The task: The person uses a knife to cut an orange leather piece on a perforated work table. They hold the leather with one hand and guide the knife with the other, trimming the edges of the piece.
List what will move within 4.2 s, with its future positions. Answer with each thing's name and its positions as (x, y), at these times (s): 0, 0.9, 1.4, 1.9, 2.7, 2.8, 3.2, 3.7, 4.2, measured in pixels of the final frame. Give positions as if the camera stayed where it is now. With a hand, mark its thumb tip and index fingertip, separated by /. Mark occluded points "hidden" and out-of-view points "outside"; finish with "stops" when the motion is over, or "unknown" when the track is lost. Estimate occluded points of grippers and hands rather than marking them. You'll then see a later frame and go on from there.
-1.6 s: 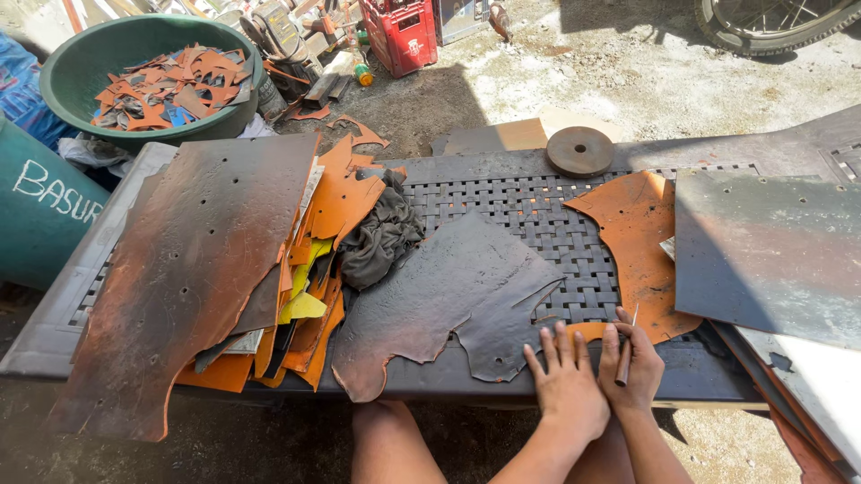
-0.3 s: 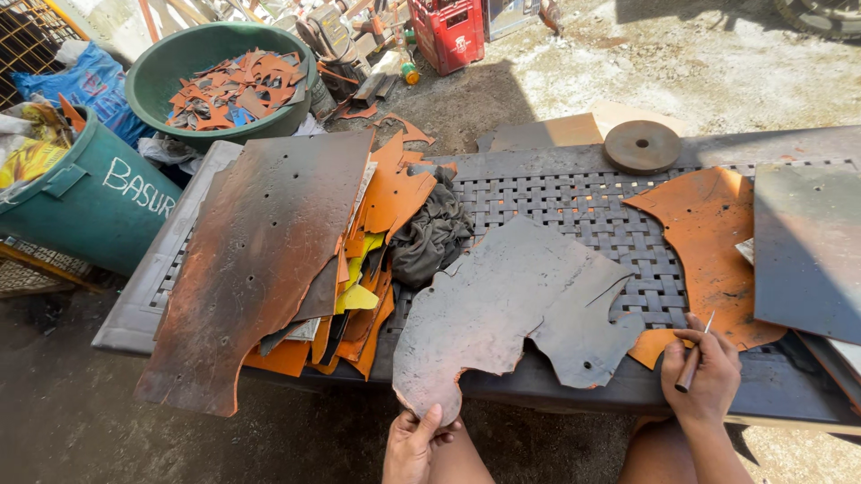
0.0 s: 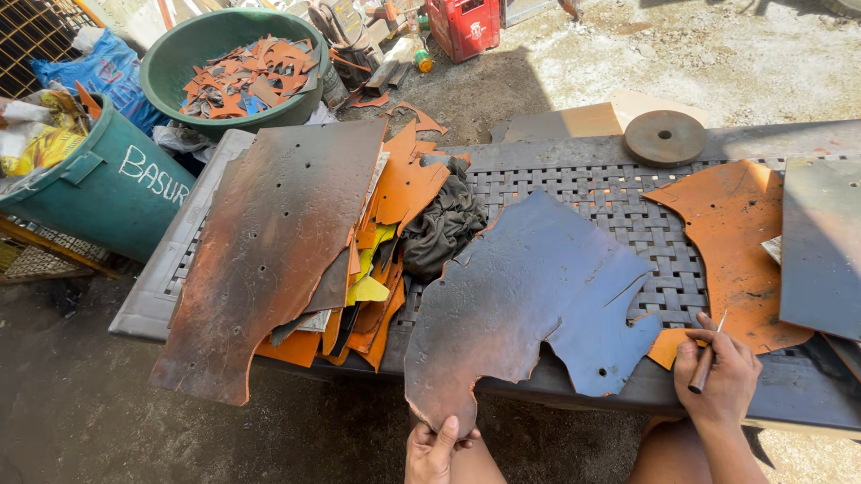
irregular dark gray-brown leather sheet: (522, 298) (557, 312) (573, 312) (565, 307) (572, 289) stops
small curved orange template piece: (667, 346) (679, 387) (710, 403) (540, 454) (534, 382) (533, 376) (529, 361) (523, 357) (522, 355)
thin knife with brown wooden handle: (705, 362) (706, 439) (823, 463) (601, 422) (573, 424) (570, 425) (561, 394) stops
left hand: (453, 416)/(462, 414) (483, 426)/(459, 428) (572, 475)/(549, 482) (521, 442)/(522, 429) (534, 405)/(508, 343) (533, 398)/(500, 344) (514, 377)/(508, 348) (516, 380)/(516, 343) (520, 382)/(508, 340)
right hand: (685, 346)/(689, 340) (672, 422)/(699, 415) (762, 426)/(793, 460) (556, 413)/(586, 420) (551, 415)/(572, 411) (550, 411)/(568, 405) (531, 399)/(553, 377) (524, 400)/(536, 367) (527, 394)/(535, 363)

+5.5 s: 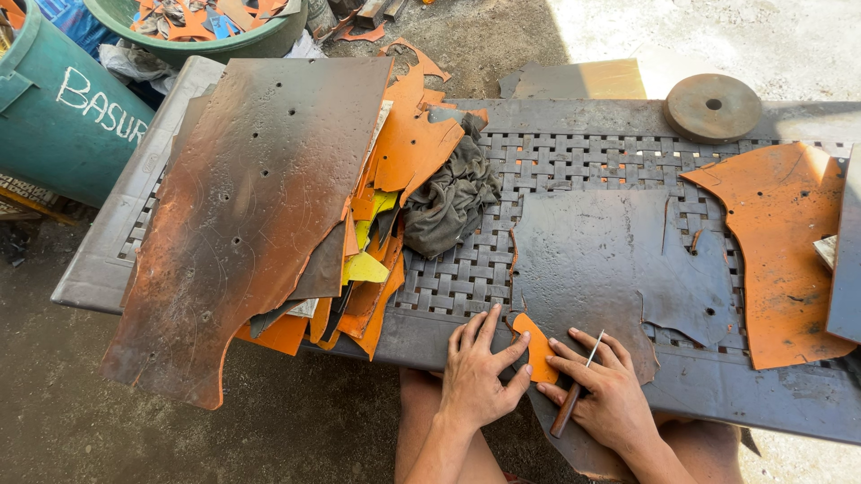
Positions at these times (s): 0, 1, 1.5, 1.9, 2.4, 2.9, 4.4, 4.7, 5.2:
thin knife with brown wooden handle: (572, 397) (572, 396) (574, 397) (573, 396) (573, 396) (573, 396) (575, 400) (574, 399) (611, 322)
left hand: (526, 371)/(525, 340) (528, 372)/(528, 338) (511, 357)/(529, 334) (510, 355)/(530, 335) (528, 370)/(526, 334) (532, 374)/(532, 343) (520, 362)/(533, 351) (526, 367)/(530, 347) (529, 371)/(528, 365)
right hand: (541, 393)/(552, 360) (543, 393)/(554, 363) (545, 391)/(555, 361) (542, 396)/(555, 364) (542, 397)/(555, 363) (542, 394)/(555, 362) (546, 394)/(558, 365) (545, 394)/(557, 365) (580, 303)/(561, 307)

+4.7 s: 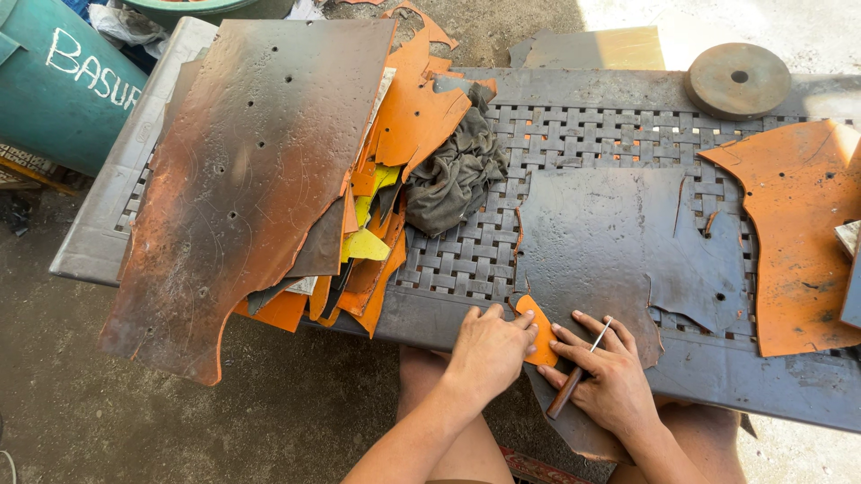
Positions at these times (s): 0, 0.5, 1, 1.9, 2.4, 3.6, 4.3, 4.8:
small curved orange template piece: (541, 331) (544, 328) (544, 327) (543, 328) (552, 357) (532, 351) (535, 350) (534, 336)
thin knife with brown wooden handle: (573, 380) (613, 303) (594, 298) (620, 428) (584, 410) (525, 299) (500, 308) (514, 261)
left hand: (525, 348)/(530, 328) (528, 352)/(527, 346) (528, 354)/(527, 343) (534, 347)/(530, 347) (538, 344)/(538, 339) (583, 374)/(576, 370) (577, 369)/(572, 366) (573, 366)/(572, 365)
right hand: (544, 375)/(557, 346) (582, 285)/(562, 288) (561, 284)/(552, 300) (584, 384)/(565, 383) (551, 379)/(543, 377) (500, 322)/(527, 325) (484, 311)/(496, 307) (488, 270)/(513, 285)

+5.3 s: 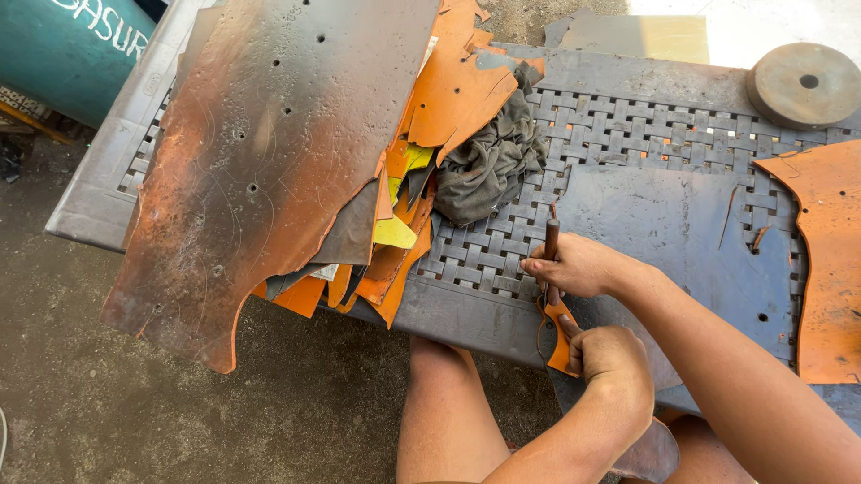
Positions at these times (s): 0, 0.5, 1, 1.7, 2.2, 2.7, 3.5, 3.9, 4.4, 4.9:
small curved orange template piece: (560, 337) (559, 337) (565, 354) (596, 357) (607, 340) (606, 337) (606, 336) (607, 336) (606, 335) (604, 326)
thin knife with brown wooden handle: (550, 253) (631, 256) (718, 363) (669, 389) (649, 393) (647, 391) (648, 390) (648, 389) (646, 391) (696, 313)
left hand: (593, 381)/(589, 373) (625, 395)/(595, 364) (550, 399)/(552, 348) (597, 376)/(587, 329) (595, 357)/(592, 326) (592, 354)/(591, 327) (576, 352)/(591, 323) (575, 351)/(591, 323) (606, 365)/(590, 323) (587, 357)/(588, 325)
right hand: (524, 263)/(542, 283) (592, 251)/(597, 277) (690, 335)/(667, 349) (628, 381)/(637, 339) (605, 389)/(619, 346) (604, 386)/(617, 344) (603, 385)/(619, 343) (603, 384)/(617, 342) (605, 381)/(617, 343) (649, 290)/(628, 303)

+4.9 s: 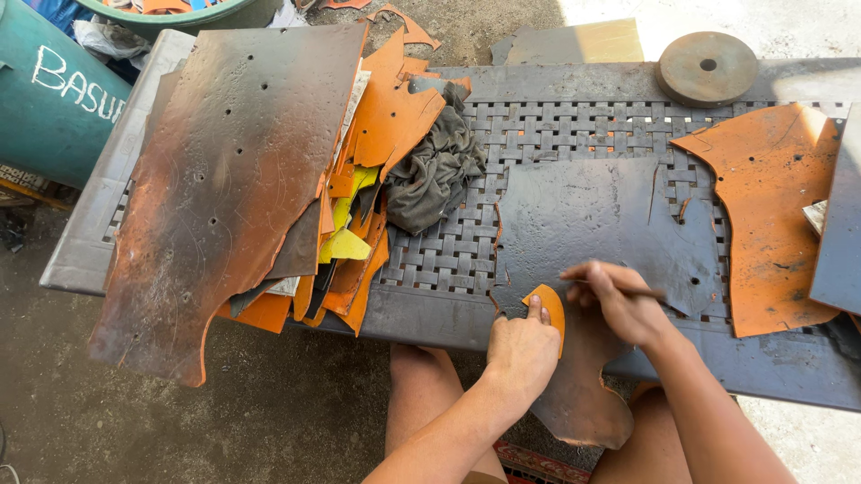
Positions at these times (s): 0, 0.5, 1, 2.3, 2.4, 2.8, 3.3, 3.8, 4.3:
small curved orange template piece: (550, 311) (551, 310) (551, 309) (533, 298) (536, 314) (548, 343) (549, 339) (553, 342) (548, 324)
thin knife with brown wooden handle: (624, 288) (598, 257) (597, 395) (720, 377) (680, 326) (541, 287) (540, 284) (516, 300) (557, 241)
left hand: (537, 341)/(538, 312) (536, 339)/(537, 308) (537, 342)/(536, 315) (569, 340)/(569, 334) (584, 345)/(570, 337) (589, 351)/(575, 342) (588, 353)/(572, 342) stops
right hand: (581, 272)/(569, 286) (555, 252)/(558, 277) (571, 347)/(579, 364) (681, 321)/(662, 315) (624, 286)/(618, 295) (510, 306)/(540, 317) (513, 305)/(541, 316) (492, 312)/(507, 304) (524, 252)/(535, 273)

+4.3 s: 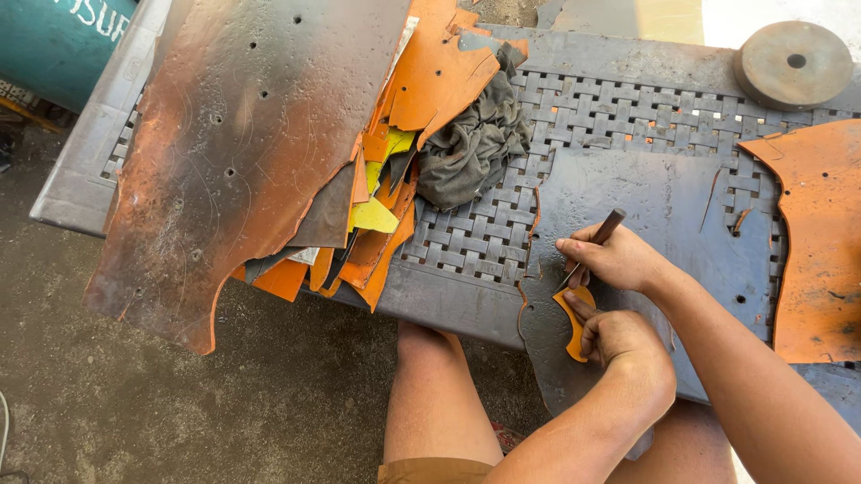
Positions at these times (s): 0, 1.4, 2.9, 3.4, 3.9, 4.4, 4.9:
small curved orange template piece: (574, 321) (583, 347) (632, 330) (632, 331) (633, 330) (630, 326) (634, 321)
thin knife with brown wooden handle: (600, 237) (716, 377) (667, 378) (668, 378) (667, 380) (729, 324) (702, 313)
left hand: (609, 356)/(594, 343) (544, 359)/(559, 333) (618, 350)/(618, 312) (597, 337)/(622, 309) (621, 348)/(619, 308) (612, 345)/(620, 314) (614, 353)/(619, 313)
right hand: (562, 244)/(570, 267) (697, 339)/(697, 337) (628, 370)/(645, 341) (628, 370)/(645, 341) (632, 370)/(645, 339) (712, 294)/(678, 282) (667, 288)/(648, 299)

